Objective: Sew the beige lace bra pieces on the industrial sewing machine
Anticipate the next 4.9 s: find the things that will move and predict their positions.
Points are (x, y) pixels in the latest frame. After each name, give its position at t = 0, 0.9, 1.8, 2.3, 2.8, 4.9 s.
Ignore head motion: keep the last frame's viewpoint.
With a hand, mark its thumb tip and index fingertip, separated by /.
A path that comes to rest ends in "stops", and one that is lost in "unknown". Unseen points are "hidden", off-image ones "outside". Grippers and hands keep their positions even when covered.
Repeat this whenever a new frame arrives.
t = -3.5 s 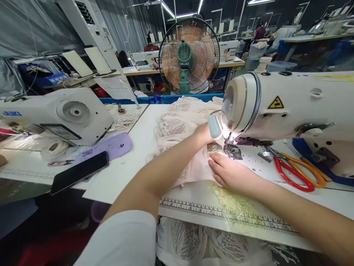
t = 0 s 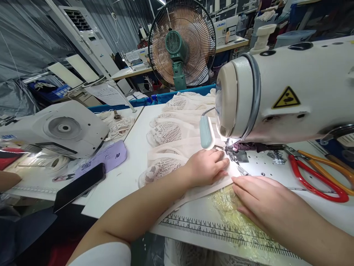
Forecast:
beige lace bra: (177, 151) (177, 148) (178, 135) (188, 130) (184, 131) (178, 128)
beige lace bra: (199, 256) (199, 256) (199, 256) (199, 256) (199, 256) outside
left hand: (230, 174)/(227, 161) (222, 175)/(227, 169) (217, 146)/(217, 145) (175, 164)/(173, 152) (164, 157)/(168, 154) (126, 251)/(141, 209)
right hand: (239, 199)/(236, 194) (233, 198)/(228, 179) (234, 202)/(226, 180) (237, 215)/(229, 196) unknown

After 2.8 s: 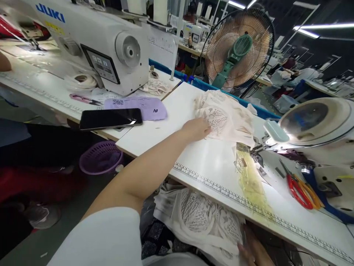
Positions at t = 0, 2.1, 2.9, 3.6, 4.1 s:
beige lace bra: (222, 120) (230, 112) stops
beige lace bra: (205, 225) (240, 200) (203, 149) (206, 144) (204, 144)
left hand: (210, 130)/(207, 131) (222, 174)/(218, 155) (249, 166)/(254, 164) (253, 165)/(250, 155) (254, 167)/(252, 156)

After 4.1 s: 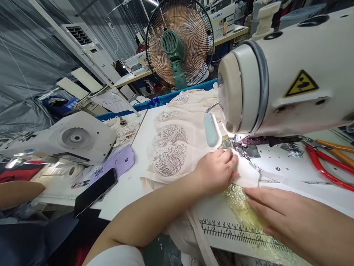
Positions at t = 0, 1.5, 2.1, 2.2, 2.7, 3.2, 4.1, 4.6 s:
beige lace bra: (185, 164) (188, 176) (192, 173) (192, 178) (186, 184) (184, 185) (189, 160) (183, 159)
left hand: (240, 174)/(237, 156) (223, 169)/(232, 162) (218, 153)/(224, 148) (216, 153)/(221, 148) (165, 183)/(171, 169) (159, 165)/(163, 165) (224, 138)/(222, 134) (232, 180)/(231, 165)

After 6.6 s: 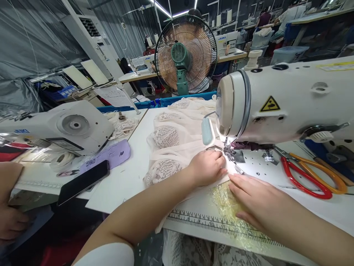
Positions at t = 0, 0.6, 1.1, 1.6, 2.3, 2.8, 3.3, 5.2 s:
beige lace bra: (177, 153) (178, 153) (174, 146) (174, 143) (181, 122) stops
beige lace bra: (207, 251) (207, 251) (207, 251) (207, 251) (207, 251) outside (226, 240) (180, 171)
left hand: (227, 171)/(223, 161) (225, 179)/(225, 176) (216, 161)/(222, 161) (204, 157)/(203, 160) (162, 248)/(172, 232) outside (165, 235)/(171, 210) (231, 179)/(222, 164)
right hand: (239, 206)/(230, 190) (228, 198)/(225, 178) (221, 197)/(223, 175) (224, 196)/(224, 177) unknown

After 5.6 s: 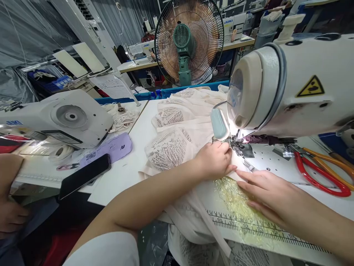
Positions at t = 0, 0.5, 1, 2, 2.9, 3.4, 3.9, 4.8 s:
beige lace bra: (185, 164) (184, 162) (184, 165) (184, 166) (186, 171) (181, 176) (181, 193) (189, 148)
left hand: (236, 168)/(226, 156) (231, 165)/(232, 153) (233, 170)/(227, 171) (221, 165)/(230, 163) (215, 154)/(220, 151) (162, 179)/(163, 168) (167, 172)/(172, 175) (225, 134)/(219, 135)

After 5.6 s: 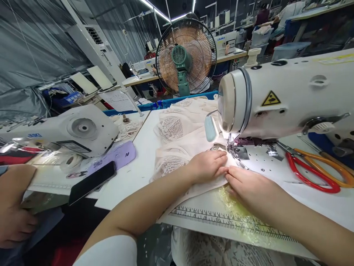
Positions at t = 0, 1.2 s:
right hand: (233, 185)/(230, 184) (239, 189)/(240, 188)

